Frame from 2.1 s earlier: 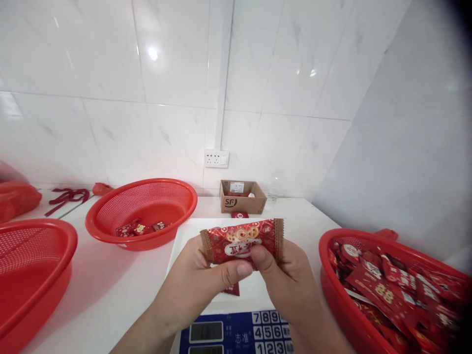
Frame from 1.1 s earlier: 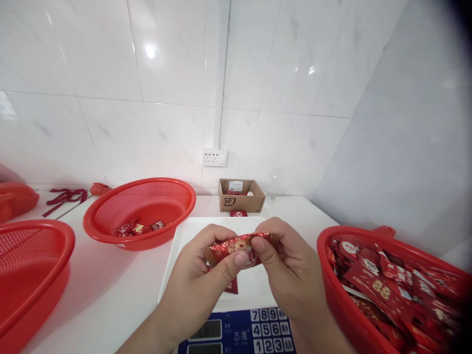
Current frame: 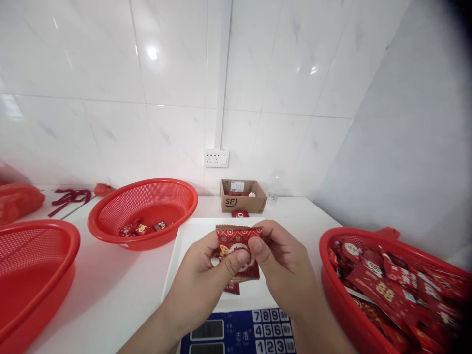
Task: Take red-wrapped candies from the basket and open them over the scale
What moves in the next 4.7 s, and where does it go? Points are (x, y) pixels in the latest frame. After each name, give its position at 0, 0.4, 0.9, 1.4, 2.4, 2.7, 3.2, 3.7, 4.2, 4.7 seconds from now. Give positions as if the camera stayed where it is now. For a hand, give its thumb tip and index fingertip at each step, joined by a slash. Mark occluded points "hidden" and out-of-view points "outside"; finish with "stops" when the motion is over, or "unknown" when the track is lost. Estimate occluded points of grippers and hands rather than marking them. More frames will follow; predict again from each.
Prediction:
red and gold snack packet: (238, 252) (233, 244) (243, 238) (237, 233) (239, 234) (232, 231) (231, 240) (234, 254) (236, 257) (229, 244)
left hand: (253, 248)/(254, 237) (239, 234)/(248, 233) (250, 248)/(261, 253) (238, 242)/(258, 250) (240, 240)/(249, 268) (237, 231)/(252, 239) (238, 232)/(242, 224) (240, 241)/(239, 248) (238, 238)/(238, 248) (227, 226)/(229, 230)
right hand: (247, 232)/(247, 248) (239, 238)/(255, 265) (249, 236)/(253, 261) (242, 242)/(247, 270) (236, 253)/(235, 273) (244, 232)/(238, 247) (239, 236)/(235, 237) (242, 243)/(239, 251) (244, 238)/(241, 248) (236, 240)/(232, 248)

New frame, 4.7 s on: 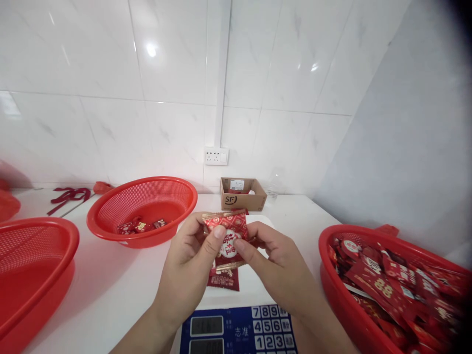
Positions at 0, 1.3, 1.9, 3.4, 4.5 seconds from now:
red and gold snack packet: (227, 240) (231, 221) (235, 221) (239, 221) (248, 241)
left hand: (225, 222)/(228, 226) (238, 235)/(248, 228) (244, 239)/(251, 235) (225, 240)/(226, 237) (225, 255)/(235, 256)
right hand: (235, 236)/(230, 244) (244, 235)/(245, 253) (240, 238)/(234, 241) (254, 231)/(254, 244) (368, 282)/(367, 269)

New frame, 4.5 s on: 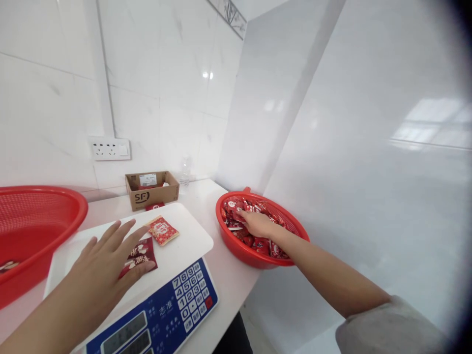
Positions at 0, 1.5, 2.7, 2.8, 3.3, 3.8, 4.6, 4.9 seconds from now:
white packet with red characters: hidden (124, 222) (133, 215) (133, 217) (138, 216) (131, 213) (124, 222) (126, 222)
left hand: (138, 255)/(151, 251) (135, 220)/(153, 224) (137, 224)/(149, 218) (140, 227)/(152, 219) (142, 229)/(153, 224) (138, 224)/(151, 219) (125, 218)/(140, 211) (134, 218)/(140, 211)
right hand: (239, 223)/(239, 216) (133, 216)/(142, 241) (140, 224)/(145, 244) (140, 227)/(153, 247) (141, 236)/(135, 240) (140, 223)/(137, 235) (147, 215)/(155, 238) (144, 217)/(144, 231)

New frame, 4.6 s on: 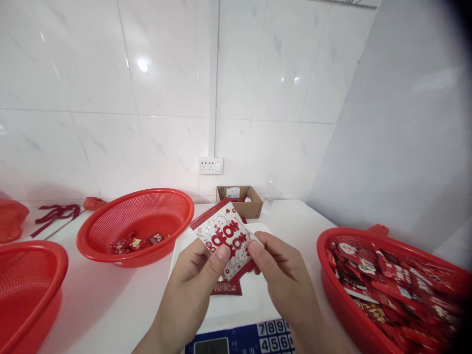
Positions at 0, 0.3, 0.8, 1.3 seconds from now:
left hand: (229, 239)/(239, 232) (236, 241)/(240, 233) (238, 243)/(240, 236) (246, 249)/(253, 247)
right hand: (246, 240)/(252, 268) (243, 240)/(241, 255) (239, 245)/(240, 253) (243, 240)/(240, 251)

